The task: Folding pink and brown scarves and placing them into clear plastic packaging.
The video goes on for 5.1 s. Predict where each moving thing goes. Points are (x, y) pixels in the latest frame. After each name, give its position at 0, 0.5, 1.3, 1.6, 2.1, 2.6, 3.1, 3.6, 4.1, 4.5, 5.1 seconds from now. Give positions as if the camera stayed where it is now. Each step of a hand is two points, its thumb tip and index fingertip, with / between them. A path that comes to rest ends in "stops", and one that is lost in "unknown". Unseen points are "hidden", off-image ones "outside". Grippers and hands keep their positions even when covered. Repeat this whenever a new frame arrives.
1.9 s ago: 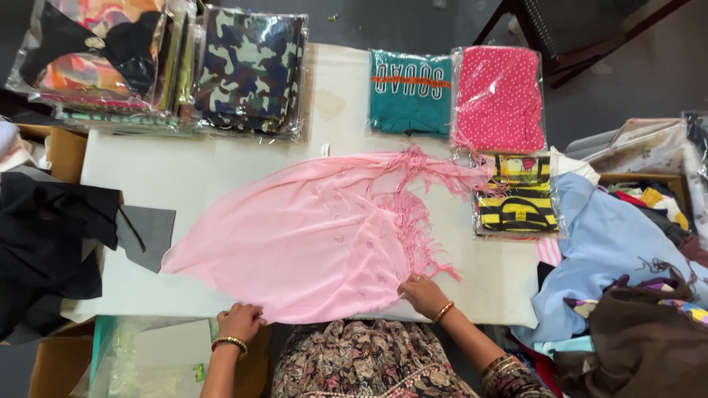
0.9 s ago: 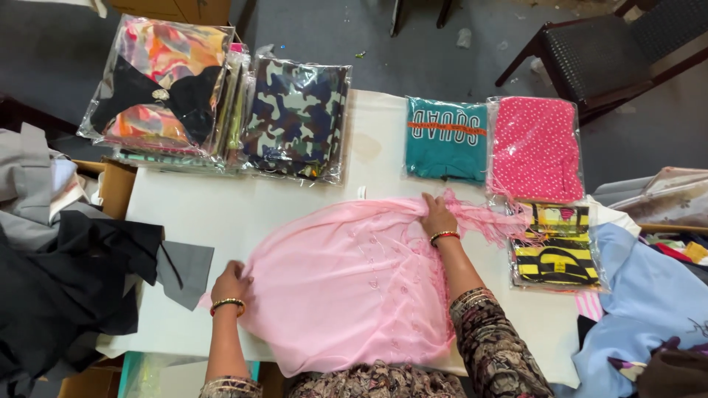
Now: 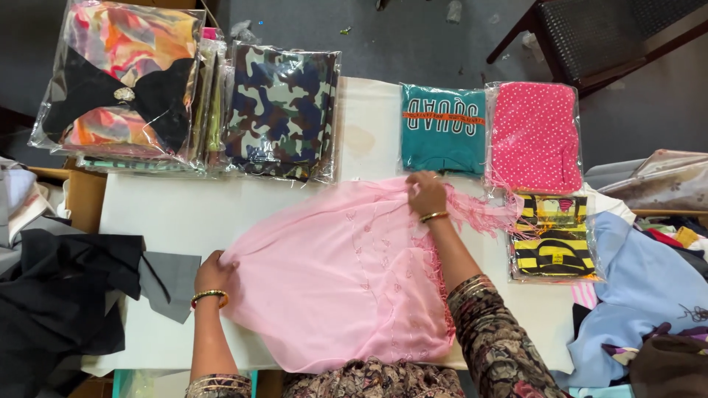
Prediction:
pink fringed scarf: (348, 276) (348, 277) (366, 280) (358, 289) (378, 269) (372, 274) (380, 294) (391, 292) (379, 298) (382, 298) (382, 303)
left hand: (236, 263)/(225, 254) (239, 257)/(232, 244) (364, 254)/(375, 243) (354, 269)/(363, 262) (339, 185)/(341, 175) (331, 201)/(336, 192) (418, 221)/(425, 212) (422, 200)/(419, 203) (408, 250)/(409, 243) (411, 246)/(409, 239) (414, 245)/(412, 241)
right hand: (411, 187)/(408, 183) (420, 239)/(418, 238) (430, 274)/(430, 272) (414, 294)/(416, 281) (486, 181)/(482, 170) (476, 194)/(478, 189) (443, 227)/(444, 219) (463, 205)/(465, 208) (460, 231)/(458, 236) (470, 223)/(463, 229) (474, 223)/(469, 227)

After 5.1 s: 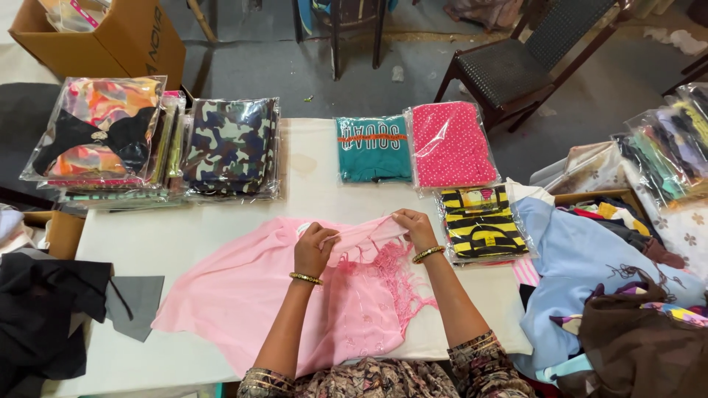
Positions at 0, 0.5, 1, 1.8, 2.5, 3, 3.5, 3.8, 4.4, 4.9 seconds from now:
pink fringed scarf: (317, 296) (301, 294) (301, 315) (308, 311) (313, 285) (300, 262) (297, 269) (295, 280) (288, 256) (297, 275)
left hand: (338, 237)/(335, 233) (347, 255)/(344, 257) (389, 300)/(395, 290) (393, 239)/(391, 232) (274, 277)/(270, 243) (230, 250)/(224, 251) (220, 274)/(216, 269) (206, 286)/(205, 281) (175, 263)/(174, 267) (180, 291)/(169, 286)
right hand: (394, 215)/(391, 219) (393, 237)/(395, 240) (396, 218)/(402, 223) (399, 245)/(392, 234) (449, 164)/(437, 158) (413, 99)/(407, 94) (432, 187)/(428, 179) (442, 179)/(445, 174) (405, 166)/(405, 157) (400, 273)/(396, 268)

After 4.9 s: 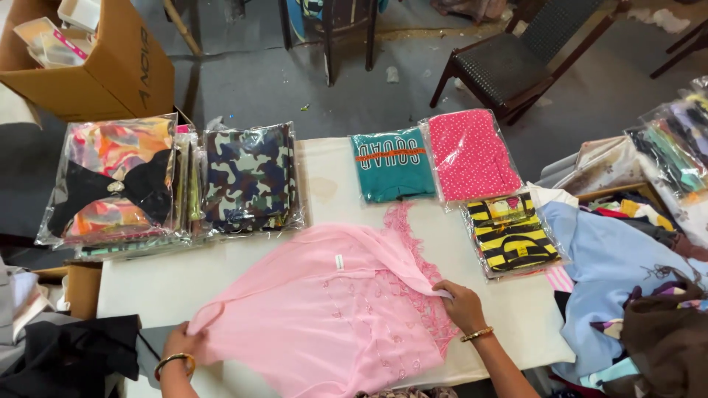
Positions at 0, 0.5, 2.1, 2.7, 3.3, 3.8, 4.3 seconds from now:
pink fringed scarf: (332, 304) (328, 300) (337, 210) (337, 237) (323, 274) (321, 278) (325, 289)
left hand: (209, 332)/(196, 327) (177, 342)/(170, 344) (65, 149)/(86, 132) (96, 278)/(98, 272) (280, 308)/(278, 302) (359, 316)/(352, 305) (350, 370)/(347, 360)
right hand: (441, 295)/(436, 290) (438, 317)/(433, 307) (519, 180)/(512, 174) (476, 269)/(470, 265) (409, 302)/(407, 298) (383, 281)/(393, 257) (401, 280)/(402, 276)

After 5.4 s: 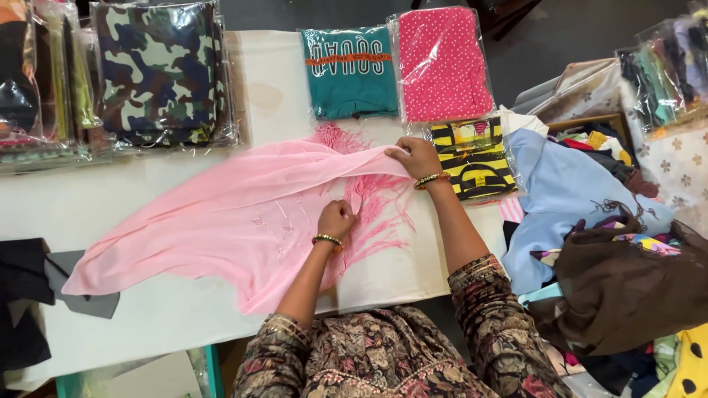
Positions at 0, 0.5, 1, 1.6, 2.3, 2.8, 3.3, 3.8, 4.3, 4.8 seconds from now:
pink fringed scarf: (254, 216) (255, 222) (256, 221) (261, 222) (262, 242) (250, 239) (262, 235) (268, 237) stops
left hand: (354, 218)/(348, 216) (352, 237)/(363, 225) (371, 274)/(386, 260) (387, 285)/(396, 281) (391, 248)/(400, 214) (298, 239)/(299, 232) (251, 217)/(263, 216) (230, 255)/(197, 244) (246, 273)/(246, 250) (254, 251)/(253, 248)
right hand: (386, 153)/(396, 155) (400, 198)/(400, 186) (414, 213)/(409, 211) (422, 196)/(424, 192) (403, 248)/(393, 230) (402, 229)/(398, 222) (420, 223)/(417, 216) (440, 232)/(434, 226) stops

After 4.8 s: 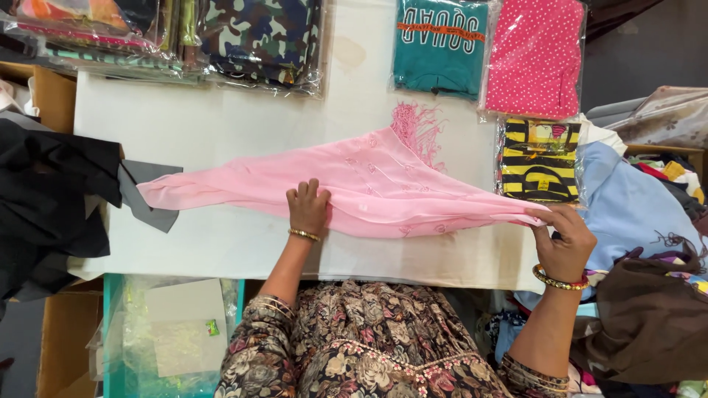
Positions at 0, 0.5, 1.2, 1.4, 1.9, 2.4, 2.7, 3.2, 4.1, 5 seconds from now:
pink fringed scarf: (354, 190) (355, 188) (362, 185) (371, 176) (383, 177) (379, 135) (342, 21) (365, 186) (356, 196) (354, 202)
left hand: (326, 198)/(326, 195) (317, 187)/(318, 186) (299, 186)/(293, 185) (264, 160)/(259, 148) (259, 183)/(257, 168) (274, 128)/(247, 97) (175, 25)/(156, 36) (319, 236)/(317, 225) (251, 236)/(253, 220) (345, 262)/(348, 252)
right hand: (536, 216)/(535, 206) (542, 214)/(540, 202) (567, 196)/(568, 192) (585, 179)/(586, 175) (634, 188)/(627, 185) (601, 67)/(597, 69) outside (518, 188)/(515, 179) (503, 215)/(504, 205) (515, 207)/(508, 198)

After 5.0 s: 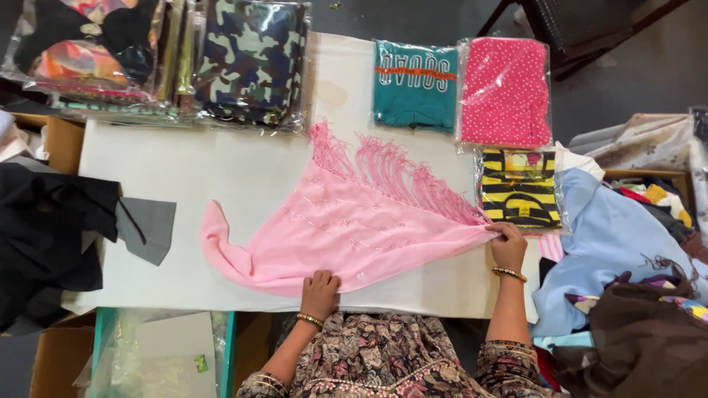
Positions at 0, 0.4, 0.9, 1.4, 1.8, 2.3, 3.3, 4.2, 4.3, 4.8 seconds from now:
pink fringed scarf: (343, 232) (327, 238) (307, 241) (319, 242) (334, 228) (326, 174) (487, 166) (257, 189) (271, 192) (495, 151)
left hand: (335, 292)/(337, 282) (329, 302)/(331, 300) (288, 289)/(291, 283) (323, 198)/(303, 178) (323, 179)/(315, 182) (310, 130)/(312, 120) (396, 180)/(404, 165) (193, 193)/(186, 179) (241, 196)/(243, 186) (453, 224)/(451, 200)
right hand: (496, 234)/(489, 225) (383, 189)/(371, 190) (316, 179)/(307, 173) (321, 185)/(316, 175) (382, 214)/(399, 207) (408, 148)/(405, 143) (516, 67)/(515, 63) (269, 106)/(273, 102) (315, 112)/(313, 105) (539, 67)/(541, 64)

